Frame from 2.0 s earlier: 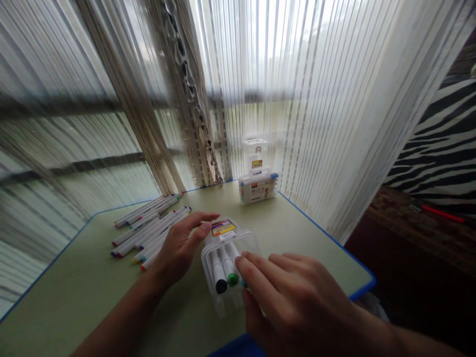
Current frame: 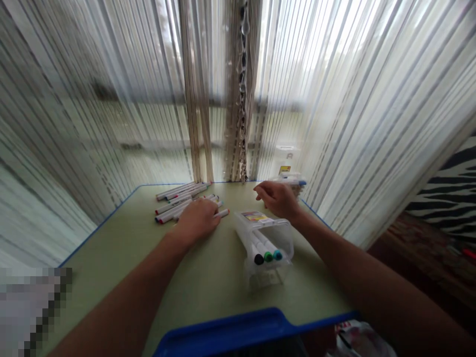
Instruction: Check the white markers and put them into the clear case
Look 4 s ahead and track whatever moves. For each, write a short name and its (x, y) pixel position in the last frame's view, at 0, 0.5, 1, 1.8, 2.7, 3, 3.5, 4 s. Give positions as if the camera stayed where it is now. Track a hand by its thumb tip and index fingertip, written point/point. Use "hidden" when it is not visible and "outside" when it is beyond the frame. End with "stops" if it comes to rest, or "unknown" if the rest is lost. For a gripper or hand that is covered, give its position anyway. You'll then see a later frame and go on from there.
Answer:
white marker with orange cap: (208, 218) (228, 204) (229, 202) (238, 193) stops
left hand: (219, 215)/(215, 221) (236, 203)/(234, 202) (239, 204)/(238, 199) (230, 192)/(230, 191) (229, 191)/(231, 190) (228, 191)/(231, 190) (235, 196)/(232, 190) (232, 194)/(230, 186)
right hand: (257, 187)/(255, 194) (254, 182)/(252, 192) (247, 193)/(247, 197) (259, 181)/(258, 182) (253, 187)/(255, 187) (253, 189)/(252, 186) (252, 194)/(253, 186) (254, 188)/(253, 185)

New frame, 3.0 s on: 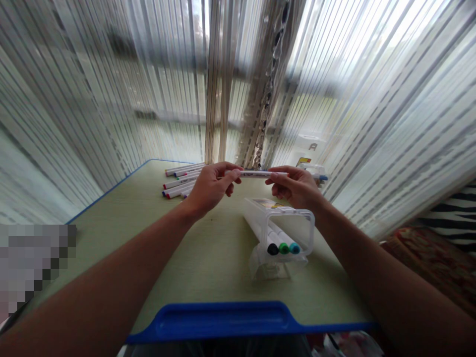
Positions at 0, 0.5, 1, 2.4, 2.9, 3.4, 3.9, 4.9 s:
left hand: (242, 173)/(244, 174) (250, 179)/(246, 173) (247, 177)/(245, 169) (240, 172)/(245, 172) stops

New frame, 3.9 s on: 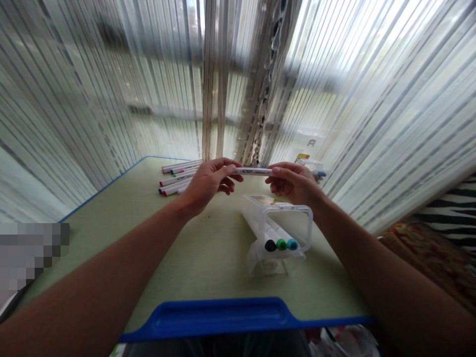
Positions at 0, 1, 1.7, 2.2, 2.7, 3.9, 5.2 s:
left hand: (238, 169)/(242, 170) (238, 170)/(243, 171) (240, 172)/(243, 170) (240, 173)/(242, 171) (245, 176)/(242, 170) (228, 161)/(238, 163) (234, 164)/(239, 165)
right hand: (271, 170)/(268, 170) (271, 170)/(268, 171) (272, 170)/(269, 170) (271, 170)/(268, 171) (268, 173)/(266, 170) (282, 165)/(269, 163) (277, 163)/(268, 165)

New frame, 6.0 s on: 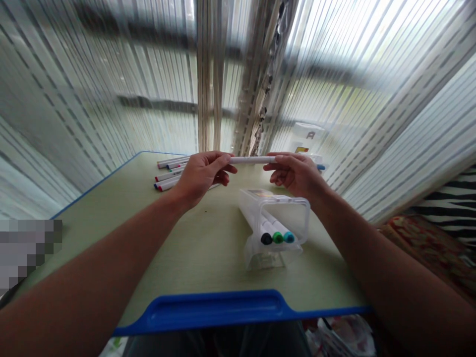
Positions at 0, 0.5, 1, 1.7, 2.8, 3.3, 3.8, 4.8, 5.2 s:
left hand: (232, 158)/(236, 160) (242, 167)/(236, 165) (232, 157)/(234, 159) (229, 155)/(234, 157) (232, 155)/(233, 158) (222, 153)/(232, 156) (234, 158)/(234, 161) (232, 159)/(233, 158) (225, 153)/(233, 155)
right hand: (274, 158)/(267, 157) (264, 166)/(264, 166) (272, 158)/(266, 157) (279, 156)/(268, 156) (273, 156)/(266, 158) (280, 157)/(268, 154) (272, 156)/(267, 157) (272, 157)/(266, 157) (281, 157)/(269, 155)

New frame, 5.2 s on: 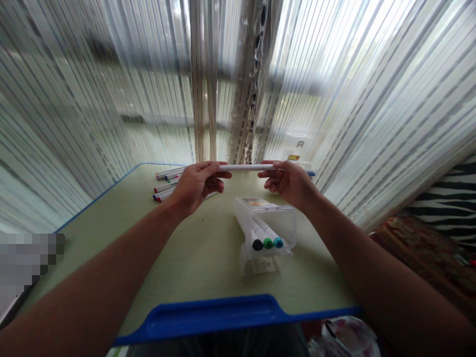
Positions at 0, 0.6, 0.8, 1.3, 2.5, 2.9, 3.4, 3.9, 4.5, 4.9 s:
left hand: (221, 165)/(228, 166) (226, 168)/(228, 170) (231, 171)/(229, 172) (237, 177)/(229, 177) (216, 165)/(226, 168) (227, 171)/(228, 171) (238, 178)/(229, 178) (233, 174)/(230, 174) (220, 165)/(226, 167) (218, 166)/(222, 166)
right hand: (273, 167)/(261, 164) (271, 167)/(261, 166) (265, 166)/(260, 169) (258, 173)/(259, 174) (274, 168)/(261, 165) (269, 166)/(260, 166) (258, 173)/(259, 175) (260, 170)/(260, 172) (268, 167)/(259, 167) (269, 171)/(259, 168)

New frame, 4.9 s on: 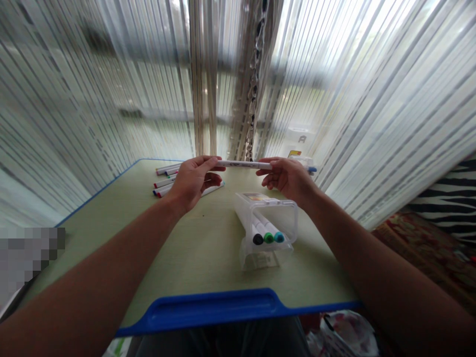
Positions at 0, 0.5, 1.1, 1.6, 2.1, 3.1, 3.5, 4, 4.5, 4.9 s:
white marker with orange cap: (245, 164) (245, 165) (242, 168) (253, 173) (261, 179) (249, 168) (251, 170) (248, 167) (254, 167) (244, 174)
left hand: (218, 160)/(222, 161) (220, 160)/(219, 159) (237, 164)/(229, 158) (255, 178)/(253, 166) (260, 190)/(267, 175) (248, 169)/(250, 155) (254, 179)/(252, 162) (235, 172)/(229, 165) (239, 181)/(240, 177) (240, 182)/(241, 178)
right hand: (270, 166)/(260, 163) (260, 169)/(258, 167) (251, 183)/(253, 179) (250, 185)/(252, 177) (251, 181)/(255, 175) (247, 185)/(250, 181) (248, 184)/(253, 179) (254, 175)/(261, 169) (264, 167)/(260, 159) (257, 179)/(253, 165)

